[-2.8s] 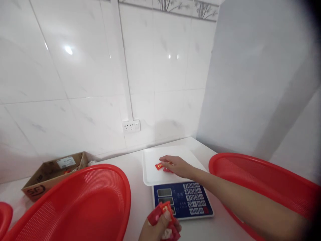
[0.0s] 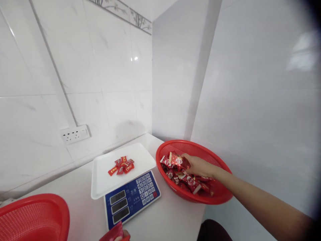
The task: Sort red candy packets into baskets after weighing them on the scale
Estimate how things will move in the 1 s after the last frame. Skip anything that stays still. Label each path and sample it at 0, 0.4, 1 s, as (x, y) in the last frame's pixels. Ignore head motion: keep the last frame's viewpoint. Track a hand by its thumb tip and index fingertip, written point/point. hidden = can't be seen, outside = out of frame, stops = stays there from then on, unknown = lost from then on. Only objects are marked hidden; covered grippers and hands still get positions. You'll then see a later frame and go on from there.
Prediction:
red packet with cream edges: (177, 161) (161, 174) (142, 220)
right hand: (187, 173)/(179, 158) (173, 185)/(164, 166) (142, 221)/(143, 226)

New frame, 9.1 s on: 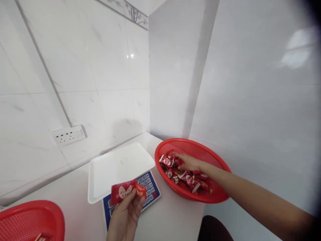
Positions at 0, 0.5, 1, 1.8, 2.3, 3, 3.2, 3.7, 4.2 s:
crimson packet with pale oval picture: (123, 192) (115, 191) (114, 192) (114, 193) (123, 192) (116, 193) (114, 191) (112, 189) (110, 190)
small orange-red candy: (141, 191) (133, 188) (132, 190) (133, 192) (140, 195) (130, 204) (128, 193) (127, 192) (134, 166)
red and yellow snack packet: hidden hidden hidden (180, 152) (161, 166) (135, 176) (135, 163) (120, 164) (120, 164)
left hand: (135, 191)/(134, 187) (127, 189)/(126, 184) (127, 192)/(126, 185) (128, 193)/(126, 187) (133, 189)/(133, 187) (125, 187)/(126, 181) (121, 186)/(123, 184) (110, 184)/(121, 179) (111, 185)/(118, 183)
right hand: (180, 168)/(173, 155) (179, 167)/(174, 161) (177, 163)/(177, 164) (186, 149)/(182, 150) (162, 157)/(159, 159) (132, 178)/(134, 171) (132, 166)/(133, 162) (125, 179)/(123, 174) (133, 166)/(133, 168)

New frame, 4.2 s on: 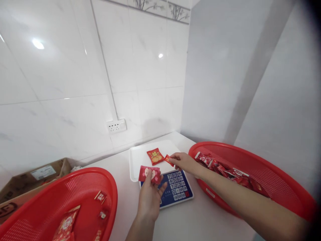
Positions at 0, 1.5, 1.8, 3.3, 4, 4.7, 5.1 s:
crimson packet with pale oval picture: (149, 174) (161, 166) stops
dark red candy packet: hidden hidden hidden (212, 165) (190, 197) (180, 173) (175, 158)
red packet with white label: hidden hidden hidden (207, 156) (177, 185) (150, 168) (147, 167)
left hand: (151, 170)/(156, 170) outside outside (201, 217)/(201, 209) (174, 180)/(176, 180) (146, 168)/(146, 169) (142, 166)/(141, 168)
right hand: (168, 159)/(167, 161) (233, 200)/(214, 179) unknown

